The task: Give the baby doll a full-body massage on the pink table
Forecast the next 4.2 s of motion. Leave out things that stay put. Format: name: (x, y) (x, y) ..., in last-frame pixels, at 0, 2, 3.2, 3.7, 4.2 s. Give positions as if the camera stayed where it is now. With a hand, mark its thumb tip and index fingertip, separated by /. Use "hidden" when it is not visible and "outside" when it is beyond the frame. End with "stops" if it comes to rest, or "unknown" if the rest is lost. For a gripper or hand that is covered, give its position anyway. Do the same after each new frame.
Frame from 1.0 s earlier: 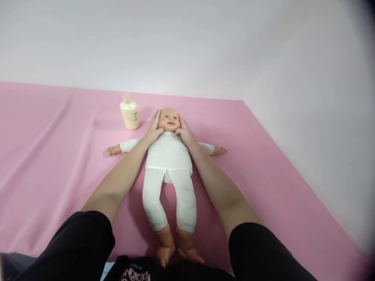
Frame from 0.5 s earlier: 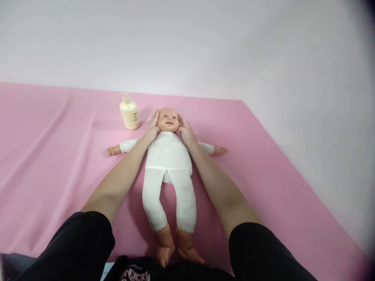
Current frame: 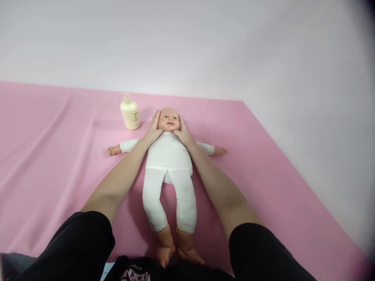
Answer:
left hand: (161, 131)/(160, 110) (162, 120)/(159, 110) (123, 98)/(124, 96) (136, 94)/(147, 92) (185, 151)/(190, 150)
right hand: (172, 132)/(177, 114) (177, 119)/(177, 114) (180, 121)/(173, 119) (158, 135)/(152, 134) (147, 168)/(145, 164)

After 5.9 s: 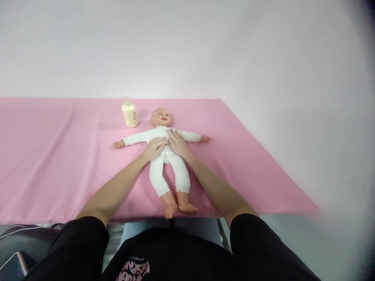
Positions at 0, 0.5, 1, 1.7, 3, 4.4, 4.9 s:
left hand: (165, 143)/(170, 144) (151, 139)/(152, 132) (144, 138)/(141, 132) (146, 135)/(147, 133) (184, 163)/(188, 164) (120, 127)/(115, 127) unknown
right hand: (169, 139)/(167, 131) (180, 138)/(179, 132) (166, 143)/(166, 134) (155, 168)/(146, 163) (176, 134)/(174, 130) (200, 130)/(214, 124) unknown

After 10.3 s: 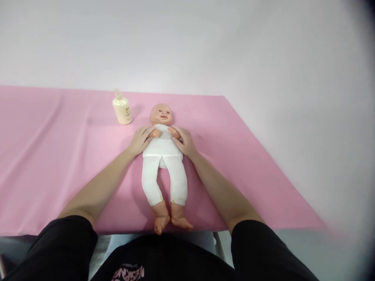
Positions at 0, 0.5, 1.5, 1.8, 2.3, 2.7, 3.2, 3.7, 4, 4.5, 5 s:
left hand: (153, 137)/(155, 128) (118, 123)/(119, 120) (148, 132)/(147, 122) (118, 124)/(119, 121) (135, 125)/(132, 116) (153, 137)/(156, 128) (133, 124)/(130, 117) (125, 122)/(120, 116) (153, 136)/(155, 127) (146, 131)/(144, 121) unknown

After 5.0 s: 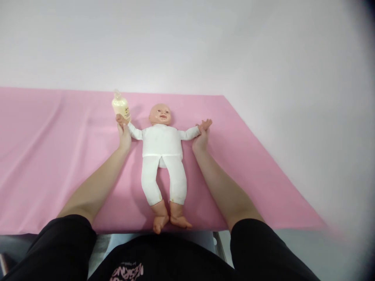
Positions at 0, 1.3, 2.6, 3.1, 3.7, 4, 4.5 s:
right hand: (201, 126)/(205, 119) (191, 130)/(198, 118) (193, 130)/(201, 118) (173, 138)/(170, 129) (201, 128)/(204, 122) (195, 127)/(200, 116) (172, 136)/(169, 127)

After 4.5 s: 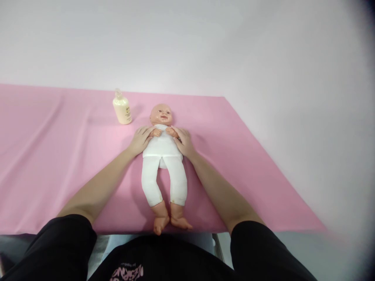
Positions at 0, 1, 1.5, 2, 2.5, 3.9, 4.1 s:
left hand: (152, 136)/(156, 128) (123, 122)/(119, 118) (151, 136)/(155, 128) (141, 127)/(136, 117) (119, 124)/(120, 123) stops
right hand: (173, 136)/(170, 127) (198, 127)/(204, 118) (173, 137)/(170, 127) (186, 129)/(189, 118) (205, 130)/(205, 124) (204, 129)/(206, 124) (202, 128)/(205, 120)

